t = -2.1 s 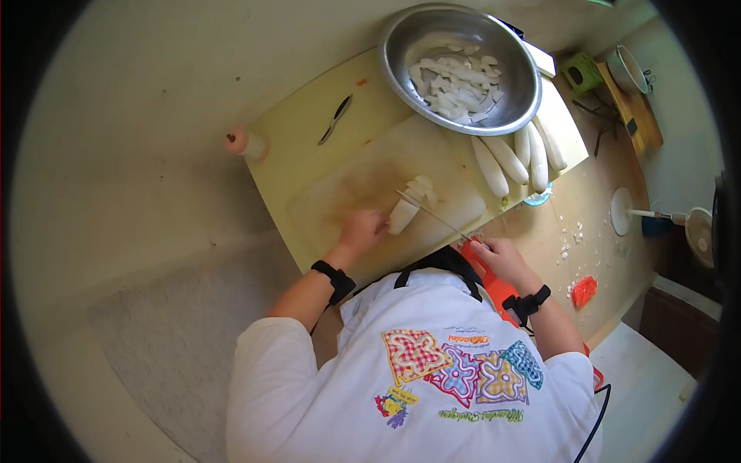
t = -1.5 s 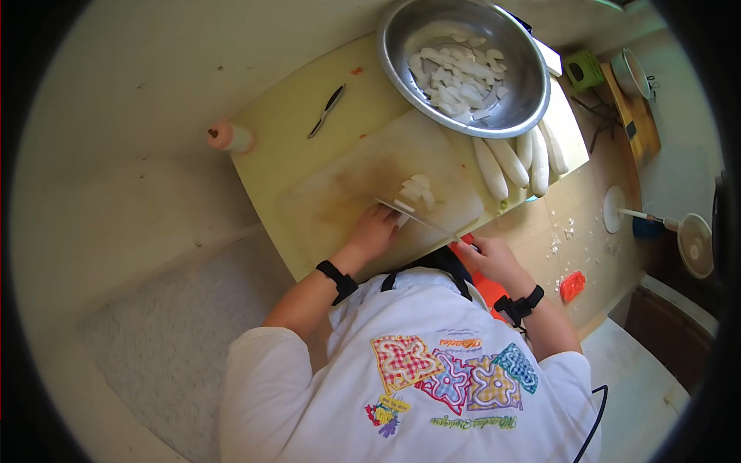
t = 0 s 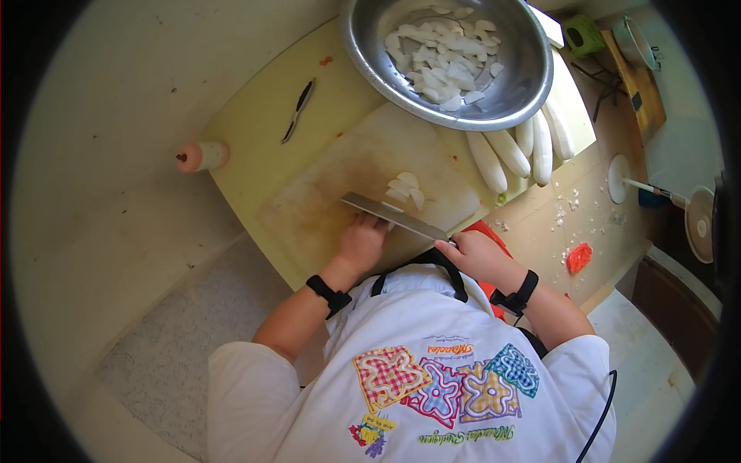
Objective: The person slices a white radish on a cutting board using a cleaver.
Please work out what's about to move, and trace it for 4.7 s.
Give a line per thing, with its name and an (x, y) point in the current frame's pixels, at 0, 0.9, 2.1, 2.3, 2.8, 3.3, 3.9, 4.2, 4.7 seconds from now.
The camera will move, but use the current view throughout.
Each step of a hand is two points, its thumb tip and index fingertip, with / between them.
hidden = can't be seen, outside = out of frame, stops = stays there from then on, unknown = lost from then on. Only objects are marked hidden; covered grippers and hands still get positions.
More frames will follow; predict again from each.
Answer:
steel cleaver: (396, 216) (391, 221) (407, 268) (415, 266) (428, 246) (405, 224) stops
white radish chunk: (389, 223) hidden (392, 239) (392, 239) (392, 239) (382, 234) (386, 226) stops
thin white radish slice: (394, 207) (394, 208) (399, 186) (402, 176) hidden hidden hidden hidden hidden
left hand: (385, 233)/(387, 222) (387, 265)/(392, 249) (396, 193)/(395, 190) (405, 176)/(405, 172) (363, 155)/(361, 153) (376, 238)/(379, 230) (381, 236)/(388, 219) stops
right hand: (438, 244)/(461, 256) (435, 253)/(458, 253) (454, 298)/(473, 287) (458, 300)/(478, 291) (464, 289)/(481, 284) (457, 257)/(463, 259) (457, 253)/(470, 262) stops

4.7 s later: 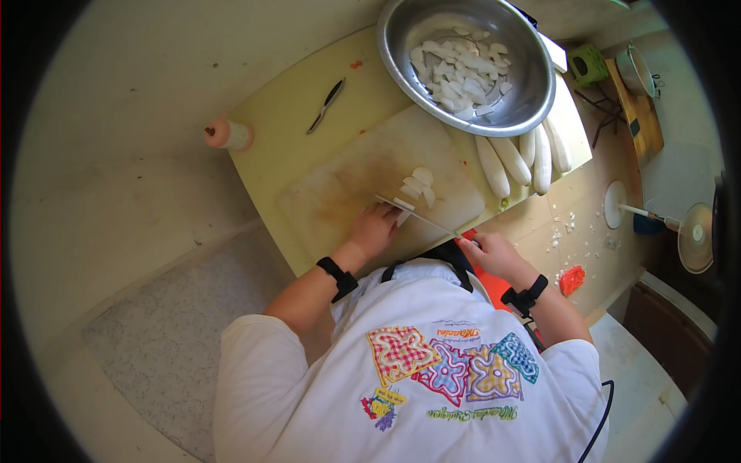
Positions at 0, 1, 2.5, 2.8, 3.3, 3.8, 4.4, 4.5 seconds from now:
steel cleaver: (415, 215) (394, 203) (423, 252) (442, 253) (477, 247) (433, 215) (409, 213) (409, 213)
thin white radish slice: hidden (404, 202) (422, 216) (418, 188) (423, 178) hidden hidden hidden
left hand: (393, 224)/(401, 211) (395, 223)/(400, 211) (415, 218)/(412, 216) (414, 180)/(410, 179) (419, 167)/(416, 166) (385, 220)/(381, 215) (395, 220)/(393, 213) (396, 220)/(394, 213)
right hand: (462, 242)/(476, 255) (437, 224)/(456, 237) (476, 273)/(484, 264) (489, 279)/(500, 273) (512, 289)/(520, 288) (478, 247)/(483, 260) (456, 239)/(464, 250) (455, 239)/(463, 251)

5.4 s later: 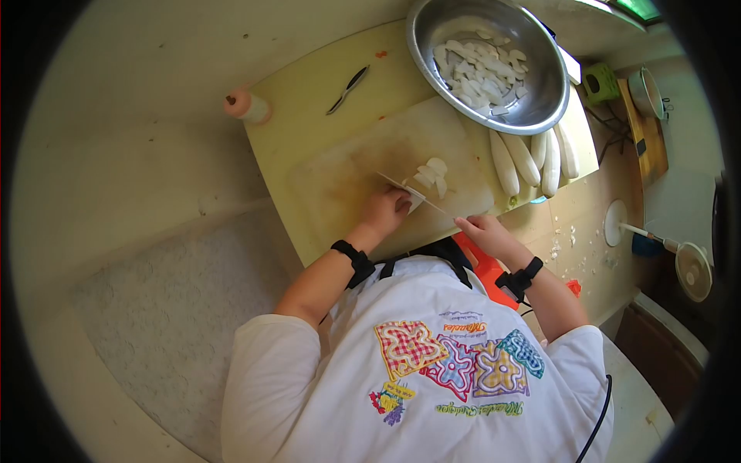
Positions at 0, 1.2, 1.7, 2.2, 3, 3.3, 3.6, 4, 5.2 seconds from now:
steel cleaver: (415, 194) (420, 208) (445, 215) (512, 182) (429, 194) (419, 194) (416, 197) (417, 203) (397, 187)
thin white radish slice: hidden (419, 187) (426, 159) (437, 166) hidden hidden hidden hidden hidden
left hand: (408, 204)/(408, 198) (418, 196)/(413, 180) (427, 155)/(425, 153) (438, 167)/(434, 162) (405, 210)/(401, 203) (407, 203)/(404, 199) (407, 203)/(405, 199) (408, 202)/(405, 195) (409, 197)/(408, 184)
right hand: (457, 221)/(468, 238) (473, 231)/(479, 219) (495, 246)/(508, 234) (543, 254)/(545, 254) (473, 223)/(480, 236) (465, 225)/(474, 236) (461, 227)/(472, 237) (462, 237)/(468, 236) (445, 218)/(449, 222)

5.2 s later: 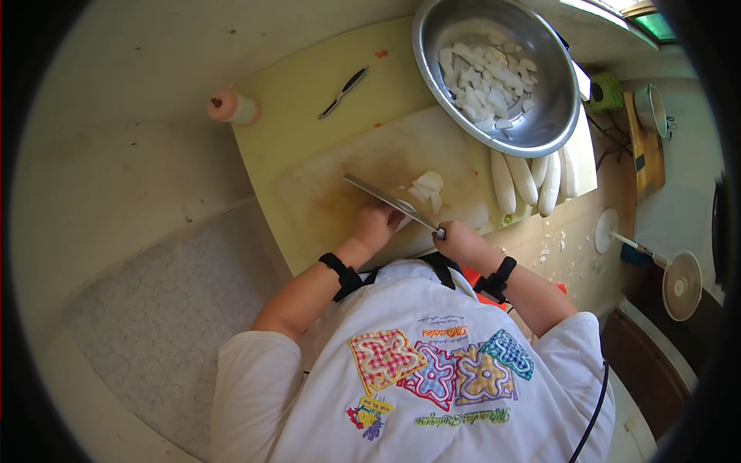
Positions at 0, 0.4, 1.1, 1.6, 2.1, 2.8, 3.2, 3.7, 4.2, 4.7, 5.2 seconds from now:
steel cleaver: (390, 201) (395, 209) (416, 248) (424, 253) (446, 267) (427, 223) (416, 218) (416, 229) stops
thin white radish slice: (406, 205) (413, 202) (428, 219) (428, 200) (430, 176) hidden hidden hidden hidden hidden hidden
left hand: (402, 214)/(402, 201) (391, 241)/(390, 228) (423, 235)/(419, 220) (428, 205)/(422, 201) (430, 180)/(429, 174) (393, 231)/(396, 223) (393, 230)/(400, 216) stops
right hand: (437, 238)/(441, 241) (445, 242)/(450, 238) (469, 271)/(478, 262) (476, 279)/(484, 272) (486, 305)/(494, 301) (467, 272)/(473, 272) (460, 265)/(469, 265) (457, 266)/(465, 263) stops

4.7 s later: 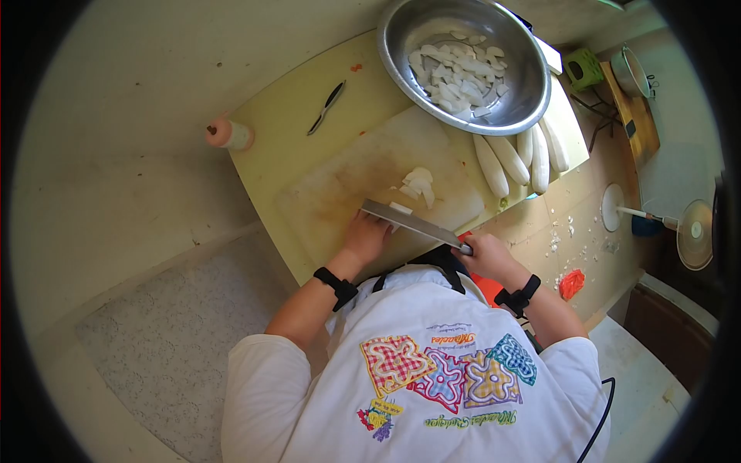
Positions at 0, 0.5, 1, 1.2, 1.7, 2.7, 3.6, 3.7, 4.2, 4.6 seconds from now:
steel cleaver: (410, 221) (409, 222) (408, 219) (399, 217) (394, 213) (404, 227) (427, 247) (430, 248) (427, 259) (431, 239)
thin white radish slice: hidden hidden (402, 207) (402, 207) (402, 207) (410, 208) (430, 217) (430, 211) (419, 204) (418, 204)
left hand: (390, 227)/(391, 215) (390, 227)/(390, 214) (389, 230)/(391, 222) (389, 229)/(390, 219) (390, 228)/(391, 218) (406, 206)/(407, 188) (430, 229)/(427, 224) (433, 224)/(431, 220) (416, 198)/(420, 188) (354, 183)/(352, 177)
right hand: (456, 253)/(462, 249) (456, 253)/(462, 250) (458, 247)/(464, 248) (451, 246)/(458, 246) (447, 241)/(452, 241) (457, 242)/(461, 234) (477, 266)/(481, 258) (480, 269)/(483, 260) (478, 283)/(484, 275) (475, 274)/(482, 267)

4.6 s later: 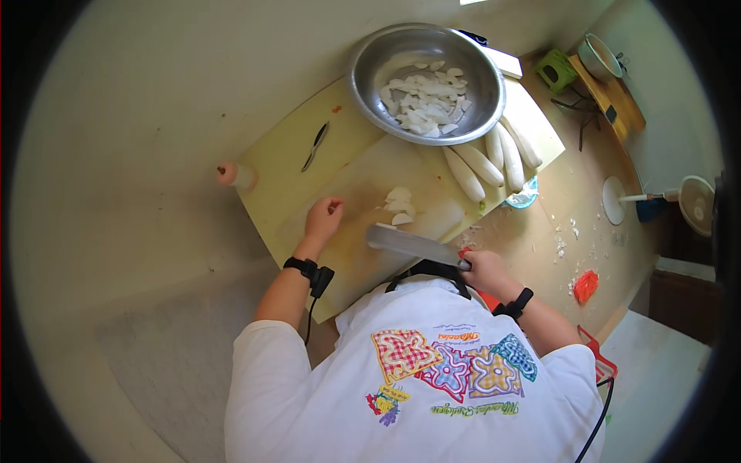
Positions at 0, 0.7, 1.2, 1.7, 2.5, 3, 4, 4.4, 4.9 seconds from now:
steel cleaver: (413, 245) (393, 229) (392, 228) (386, 226) (370, 223) (368, 219) (400, 246) (405, 252) (426, 258)
thin white radish slice: hidden hidden hidden hidden hidden hidden (405, 224) (410, 219) (406, 196)
left hand: (341, 205)/(340, 201) (376, 243)/(378, 233) (377, 243)/(379, 231) (376, 241)/(377, 231) (377, 242)/(378, 230) (377, 241)/(379, 229) (398, 231)/(398, 223) (406, 226)/(405, 221) (401, 197)/(402, 193)
right hand: (460, 272)/(466, 265) (437, 251)/(441, 247) (438, 245)/(436, 238) (435, 244)/(440, 242) (414, 237)/(423, 238) (411, 236)/(418, 237) (445, 259)/(450, 250) (452, 269)/(458, 262) (472, 283)/(479, 279)

